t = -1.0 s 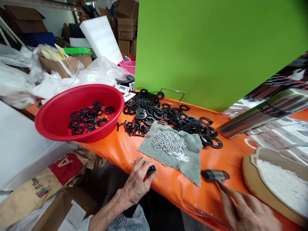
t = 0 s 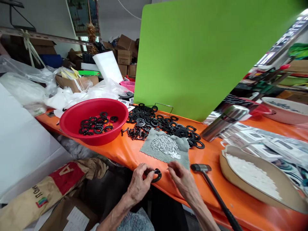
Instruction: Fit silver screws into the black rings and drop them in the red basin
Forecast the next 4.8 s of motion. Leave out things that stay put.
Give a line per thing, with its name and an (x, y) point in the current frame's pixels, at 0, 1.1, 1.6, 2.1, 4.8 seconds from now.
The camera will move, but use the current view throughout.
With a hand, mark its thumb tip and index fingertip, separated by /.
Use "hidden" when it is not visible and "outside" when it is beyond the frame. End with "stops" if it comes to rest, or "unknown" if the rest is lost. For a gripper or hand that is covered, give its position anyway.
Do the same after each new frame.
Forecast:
black plastic ring: (154, 175) (165, 186) (169, 198) (166, 178) (165, 167)
small silver screw: (168, 169) (172, 188) hidden hidden hidden
left hand: (154, 171)/(156, 173) (164, 183)/(167, 188) (168, 195)/(169, 197) (168, 182)/(171, 181) (171, 167)/(171, 167)
right hand: (167, 165)/(168, 168) (175, 192)/(171, 192) unknown

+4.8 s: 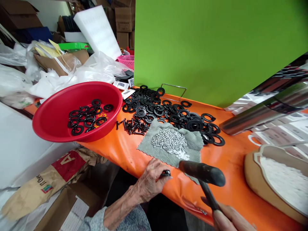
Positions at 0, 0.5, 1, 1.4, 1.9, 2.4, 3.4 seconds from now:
black plastic ring: (165, 174) (164, 174) (161, 168) (161, 172) (159, 171) (163, 172) (159, 173)
small silver screw: hidden hidden hidden hidden hidden (176, 171) (166, 172)
left hand: (173, 176)/(173, 174) (173, 175)/(173, 174) (162, 169)/(168, 163) (163, 175)/(164, 168) (157, 168)/(159, 170) (163, 167)/(162, 171) (160, 171)/(163, 174)

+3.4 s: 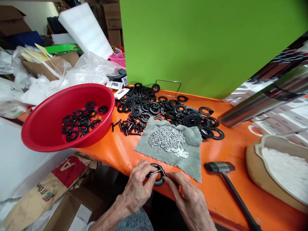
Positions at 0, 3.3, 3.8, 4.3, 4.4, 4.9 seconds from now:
black plastic ring: (156, 175) (158, 171) (138, 151) (135, 157) (139, 160) (130, 152)
left hand: (157, 173)/(160, 176) (163, 173)/(164, 171) (142, 152)/(146, 146) (145, 159)/(145, 149) (149, 163)/(148, 153) (134, 150)/(134, 145)

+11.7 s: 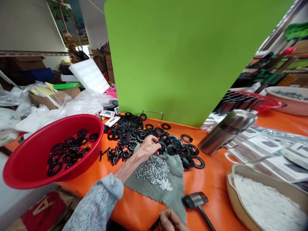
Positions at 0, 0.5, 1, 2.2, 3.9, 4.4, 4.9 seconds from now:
black plastic ring: (160, 147) (140, 201) (144, 207) (144, 210) (144, 209) (142, 213) (141, 208)
short black pin: hidden (159, 225) (161, 219) (146, 205) (144, 206) (142, 208) (139, 203)
left hand: (160, 148)/(159, 144) (135, 212)/(139, 189) (144, 219)/(144, 195) (143, 206)/(146, 208) (142, 206)/(144, 213) (139, 207)/(141, 214) (137, 203)/(139, 210)

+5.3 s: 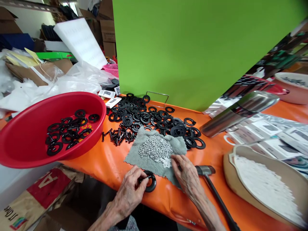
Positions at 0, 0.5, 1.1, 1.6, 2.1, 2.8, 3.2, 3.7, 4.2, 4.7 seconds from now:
black plastic ring: (149, 182) (151, 180) (151, 180) (148, 180) (146, 177) (148, 176) (149, 186) (147, 189) (145, 189) (144, 188)
right hand: (172, 159)/(169, 159) (170, 156)/(170, 161) (159, 176)/(161, 185) (157, 179)/(157, 184) (157, 180)/(155, 183) (148, 188)/(150, 168) (148, 198)/(149, 175) (152, 193)/(151, 174) (164, 169)/(160, 168) (162, 176)/(162, 178)

